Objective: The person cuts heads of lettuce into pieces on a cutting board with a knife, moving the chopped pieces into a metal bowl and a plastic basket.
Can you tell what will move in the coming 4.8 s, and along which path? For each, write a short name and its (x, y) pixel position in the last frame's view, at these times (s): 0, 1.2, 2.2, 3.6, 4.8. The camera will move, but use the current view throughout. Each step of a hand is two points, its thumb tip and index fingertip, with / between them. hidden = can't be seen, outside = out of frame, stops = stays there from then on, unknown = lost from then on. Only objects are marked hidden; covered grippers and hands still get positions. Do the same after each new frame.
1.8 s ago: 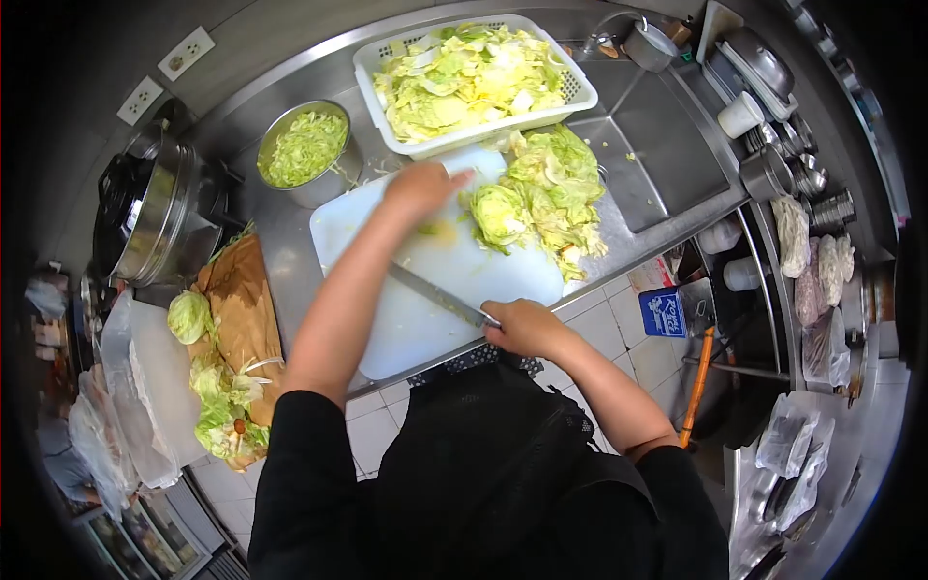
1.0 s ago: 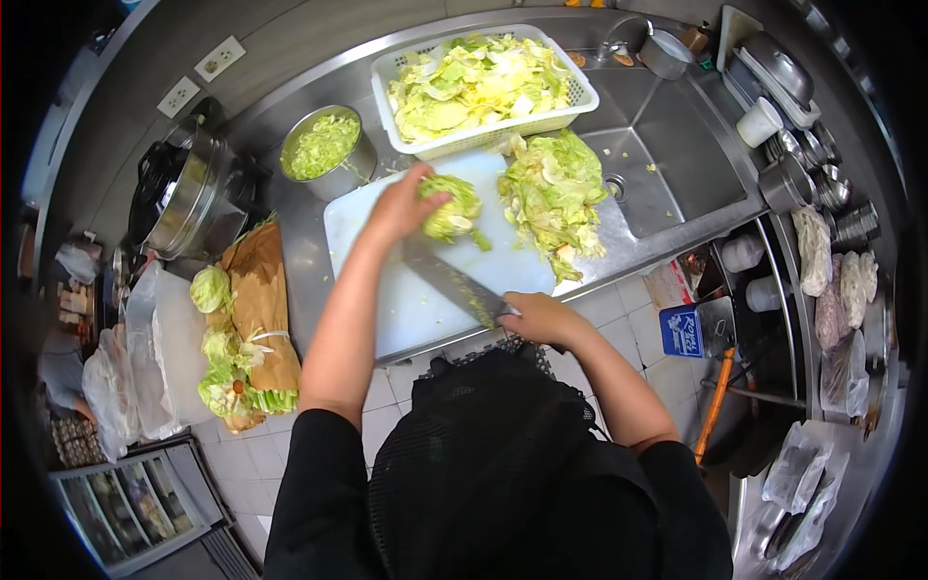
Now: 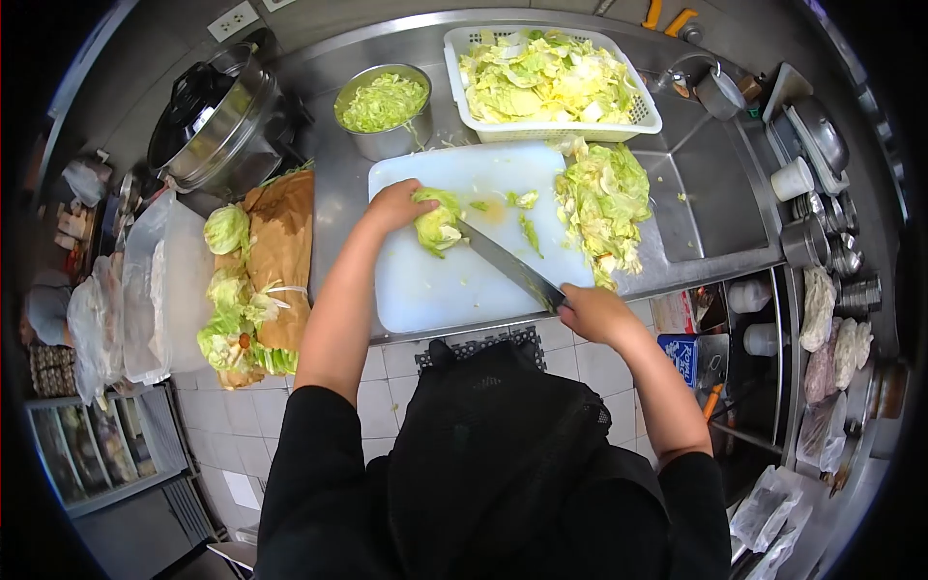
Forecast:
large kitchen knife: (513, 268) (531, 250) (525, 251) (526, 252) (549, 229)
leafy lettuce half: (436, 219) (427, 244) (434, 264) (444, 268) (460, 240)
left hand: (434, 204)/(420, 195) (406, 265)/(402, 250) (432, 284)/(410, 268) (545, 163)/(537, 144) (459, 259)/(439, 214)
right hand: (564, 312)/(568, 303) (560, 299)/(566, 292) (555, 303)/(563, 295) (556, 305)/(564, 298) (572, 283)/(578, 266)

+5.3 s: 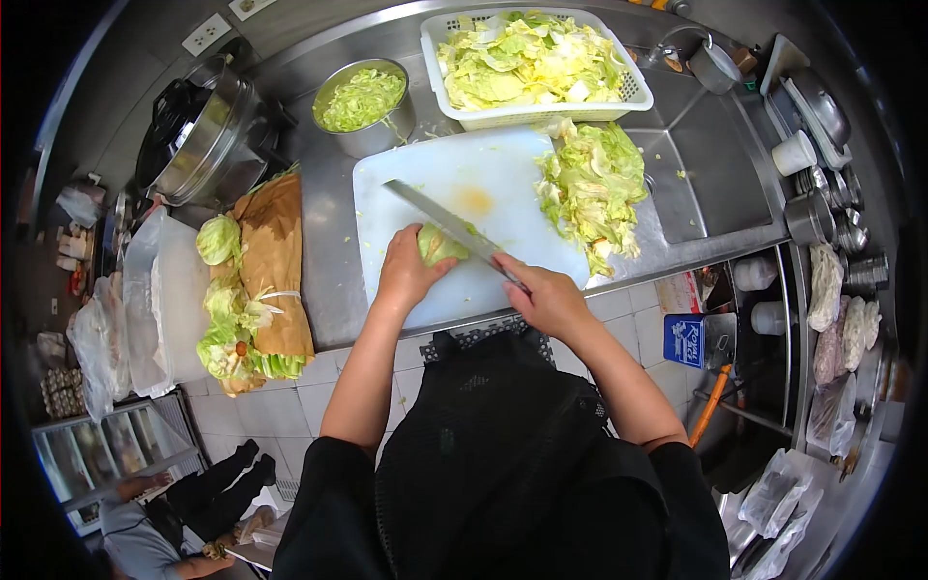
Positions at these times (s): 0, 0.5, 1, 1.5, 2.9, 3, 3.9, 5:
large kitchen knife: (455, 228) (420, 251) (446, 228) (483, 236) (471, 232) (484, 220) (447, 236) (429, 225)
left hand: (444, 260)/(420, 223) (434, 250)/(424, 229) (448, 255)/(418, 238) (452, 256)/(418, 246) (463, 263)/(434, 240) (451, 264)/(429, 237) (421, 243)/(419, 229) (420, 243)/(415, 232)
right hand: (508, 289)/(498, 253) (479, 294)/(459, 263) (495, 286)/(486, 256) (525, 292)/(520, 267) (501, 271)/(500, 264) (515, 257)/(513, 255) (494, 276)/(507, 276) (476, 255)/(484, 254)

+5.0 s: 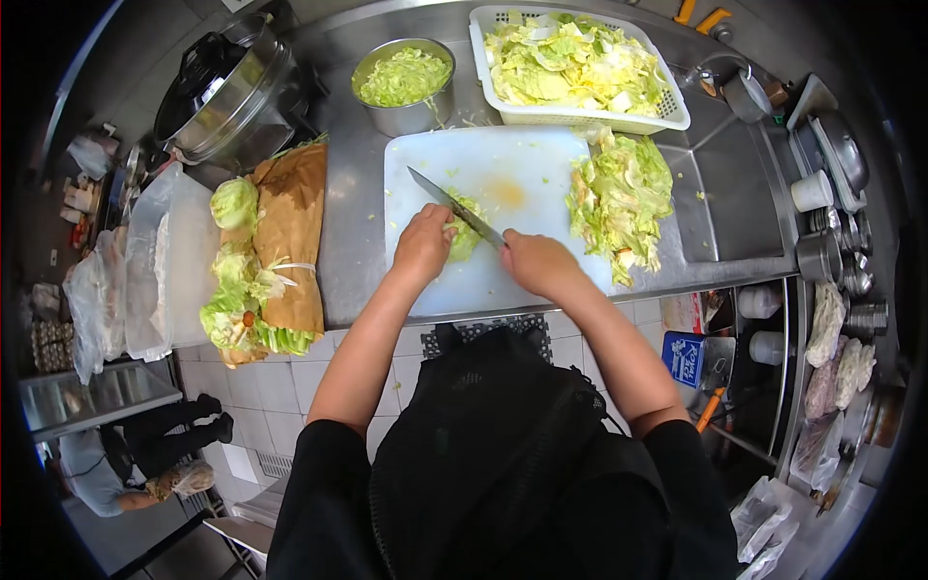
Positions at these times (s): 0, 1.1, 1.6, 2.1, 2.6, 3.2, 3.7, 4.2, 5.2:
large kitchen knife: (464, 213) (453, 217) (454, 224) (454, 221) (446, 223) (444, 223) (446, 234) stops
left hand: (451, 230)/(447, 218) (443, 240)/(439, 226) (442, 240)/(438, 226) (445, 242)/(439, 230) (442, 243)/(434, 232) (442, 249)/(435, 240) stops
right hand: (509, 249)/(516, 250) (501, 252)/(509, 253) (504, 264)/(511, 260) (510, 254)/(516, 253) (491, 261)/(501, 258) (498, 255)/(504, 255) (499, 272)/(507, 269) (494, 264)/(504, 261) (491, 268)/(497, 265)

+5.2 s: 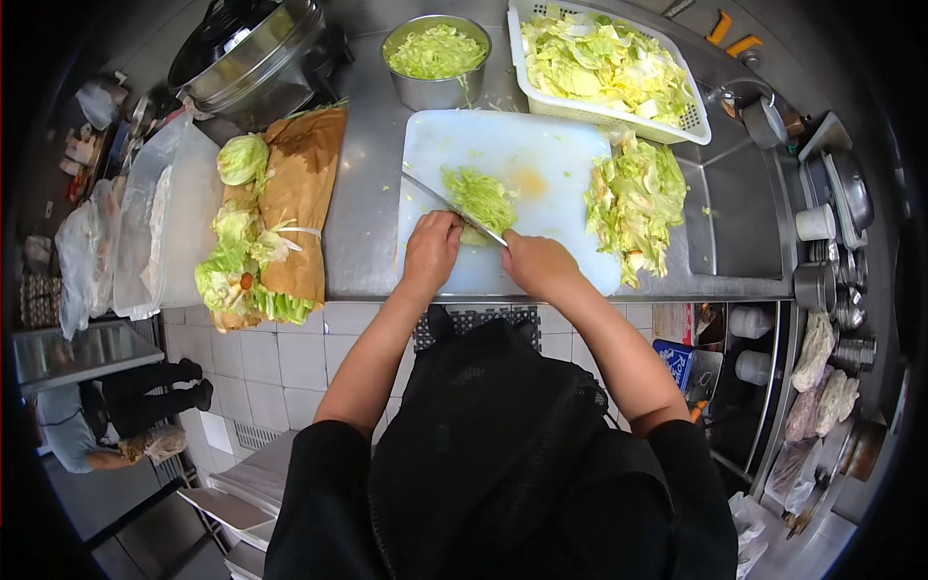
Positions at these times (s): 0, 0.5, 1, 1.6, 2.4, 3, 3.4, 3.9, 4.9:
large kitchen knife: (461, 212) (466, 212) (465, 220) (485, 199) (490, 226) (533, 118) (563, 203) (559, 202) (554, 202)
leafy lettuce half: (476, 207) (474, 207) (476, 207) (471, 220) (471, 206) (443, 55) hidden hidden hidden
round lettuce head: (244, 159) (244, 159) (244, 159) (244, 159) (244, 159) (244, 159) (244, 159) (244, 159) (347, 119)
left hand: (458, 229)/(455, 222) (456, 235)/(452, 228) (455, 235)/(454, 229) (457, 238)/(453, 226) (478, 180)/(471, 166) (463, 48)/(449, 28) (473, 71)/(454, 48) (435, 99)/(426, 79) (341, 131)/(321, 92)
right hand: (508, 253)/(514, 250) (514, 247)/(522, 244) (510, 257)/(518, 254) (524, 252)/(531, 254) (497, 268)/(496, 278) (547, 176)/(557, 187) (570, 264)/(580, 266) stops

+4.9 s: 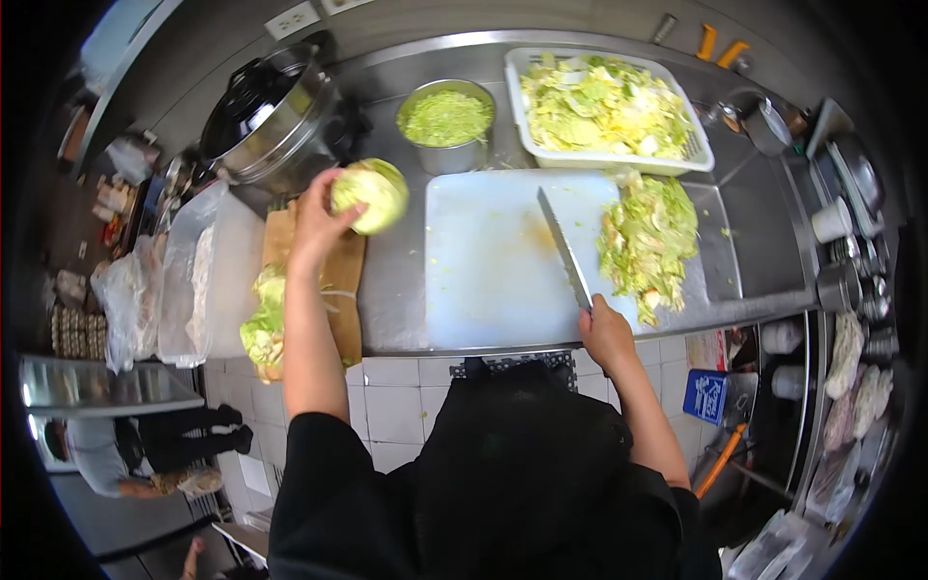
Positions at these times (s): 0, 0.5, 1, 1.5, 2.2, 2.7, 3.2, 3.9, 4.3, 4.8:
large kitchen knife: (566, 254) (578, 252) (566, 256) (593, 268) (557, 274) (524, 274) (517, 260) (565, 297) (542, 307) (529, 300)
round lettuce head: (368, 196) (494, 265) (508, 256) (449, 254) (496, 260) (499, 260) (483, 272) (477, 249) stops
pale lettuce half: hidden hidden hidden hidden hidden hidden (524, 232) (593, 236) stops
left hand: (364, 206)/(343, 171) (469, 284)/(468, 252) (532, 239)/(523, 214) (423, 253)/(424, 230) (484, 244)/(480, 236) (482, 245)/(479, 238) (476, 236)/(465, 241) (477, 241)/(464, 221) (486, 244)/(478, 217) (485, 247)/(477, 223)
right hand: (583, 311)/(593, 309) (591, 310)/(599, 307) (586, 310)/(596, 306) (603, 330)/(611, 318) (592, 344)/(604, 335) (561, 339)/(571, 329) (547, 307)/(551, 301) (597, 354)/(605, 348) (598, 350)/(599, 337) (586, 341)/(585, 328)

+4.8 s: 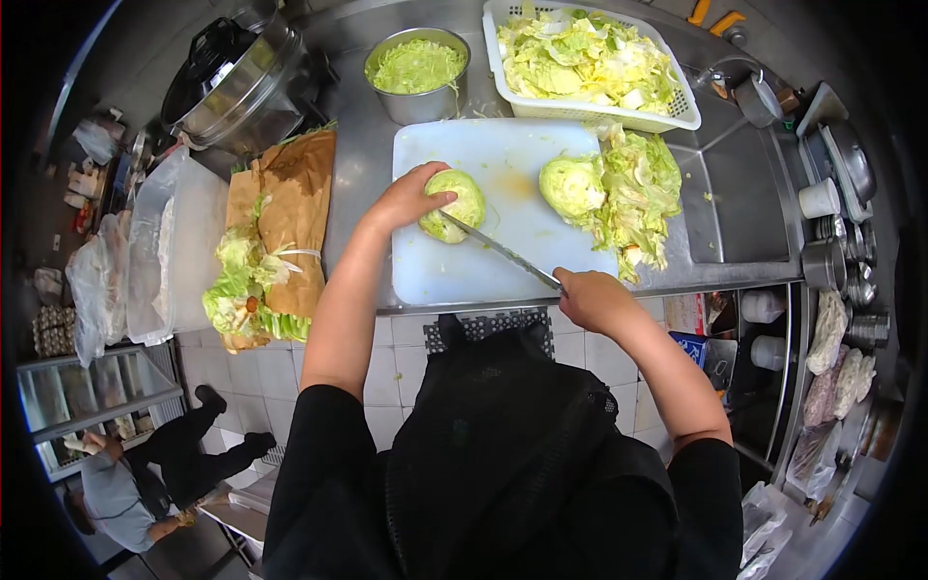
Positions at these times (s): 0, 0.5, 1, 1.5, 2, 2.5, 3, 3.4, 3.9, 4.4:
large kitchen knife: (503, 252) (536, 256) (516, 254) (559, 249) (557, 248) (557, 246) (564, 255) (558, 246) (526, 254) (460, 240)
round lettuce head: (451, 206) (450, 211) (458, 215) (439, 206) (443, 213) (460, 213) (440, 197) (448, 211) (460, 215) (468, 213)
outer lettuce leaf: hidden hidden hidden hidden hidden (477, 206) (638, 157) hidden hidden hidden
left hand: (456, 196)/(448, 171) (442, 206)/(416, 195) (450, 207)/(424, 197) (451, 236)/(446, 193) (424, 193)/(420, 188) (453, 169)/(455, 195) (648, 142)/(630, 156) (425, 199)/(396, 215) (472, 240)/(433, 200) (459, 248)/(440, 206)
right hand: (565, 297)/(564, 284) (578, 320)/(586, 309) (557, 307)/(565, 298) (584, 304)/(587, 304) (582, 304)/(586, 304) (585, 304)/(587, 303) (584, 307)/(584, 302) (580, 308)/(584, 308) (560, 314)/(564, 301) (529, 294)/(502, 258)

